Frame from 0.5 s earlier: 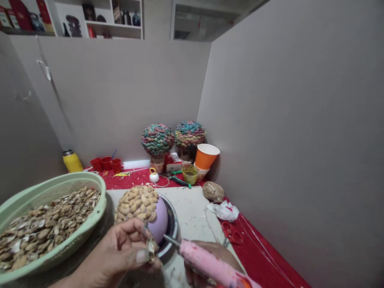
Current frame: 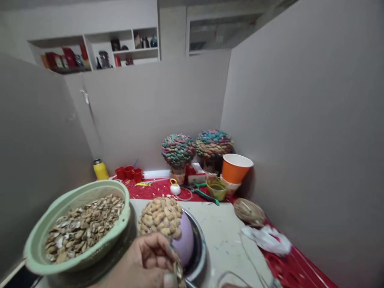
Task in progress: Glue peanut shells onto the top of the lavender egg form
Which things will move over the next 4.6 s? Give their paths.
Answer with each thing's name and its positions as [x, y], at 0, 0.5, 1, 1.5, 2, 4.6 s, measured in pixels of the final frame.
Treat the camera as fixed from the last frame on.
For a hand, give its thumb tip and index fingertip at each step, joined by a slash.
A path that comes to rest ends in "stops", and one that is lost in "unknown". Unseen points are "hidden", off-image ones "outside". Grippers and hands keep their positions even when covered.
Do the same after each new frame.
peanut shell: [179, 274] [178, 268] [179, 273] [179, 274] [181, 276] [178, 263]
left hand: [175, 278]/[173, 256] [178, 276]/[171, 255] [182, 281]/[175, 261] [182, 281]/[175, 259] [185, 282]/[177, 264] [179, 266]/[168, 239]

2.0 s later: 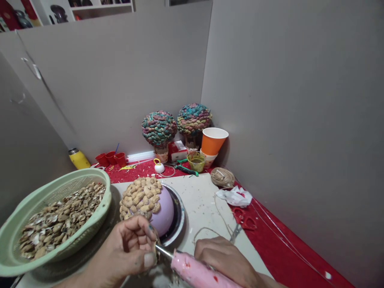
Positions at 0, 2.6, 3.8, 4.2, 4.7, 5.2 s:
pink hot glue gun: [202, 274] [204, 273] [211, 282] [203, 275] [203, 272] [203, 270]
peanut shell: [155, 252] [152, 241] [157, 243] [155, 241] [152, 238] [150, 235]
left hand: [157, 257]/[153, 241] [153, 244]/[145, 220] [153, 249]/[144, 225] [145, 247]/[143, 229] [143, 243]/[140, 229] [142, 240]/[137, 224]
right hand: [212, 281]/[206, 285] [200, 286]/[209, 283] outside outside [201, 284]/[211, 284] [197, 287]/[206, 281]

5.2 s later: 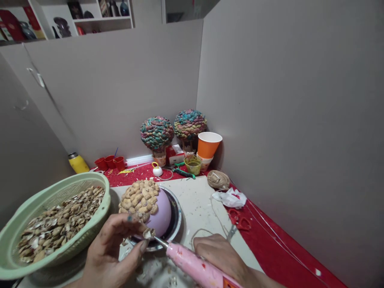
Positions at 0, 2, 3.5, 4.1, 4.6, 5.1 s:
pink hot glue gun: [199, 268] [203, 228] [174, 234] stops
peanut shell: [149, 234] [106, 233] [125, 215] [129, 216] [131, 219] [132, 220]
left hand: [141, 239]/[136, 223] [103, 239]/[89, 224] [129, 219]/[125, 215] [127, 218]/[130, 222] [129, 222]/[131, 221] [130, 224]/[132, 216]
right hand: [193, 282]/[202, 279] [193, 229]/[203, 233] [142, 195]/[134, 191] [144, 194]/[135, 191] stops

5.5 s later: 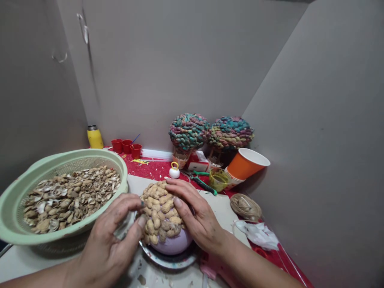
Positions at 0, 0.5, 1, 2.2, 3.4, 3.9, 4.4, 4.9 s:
lavender egg form covered with peanut shells: [166, 218] [167, 217] [165, 220] [168, 220] [176, 218] stops
left hand: [139, 218]/[146, 208] [152, 205]/[157, 186] [160, 210]/[163, 192] [160, 211]/[163, 192] [165, 216]/[158, 189] [163, 215]/[161, 191] [161, 213]/[162, 193] [161, 213]/[163, 193]
right hand: [176, 200]/[165, 189] [181, 195]/[172, 185] [184, 231]/[175, 227] [192, 231]/[179, 225] [193, 241]/[184, 234] [192, 240]/[184, 234] [189, 239]/[181, 233] [188, 241]/[178, 235]

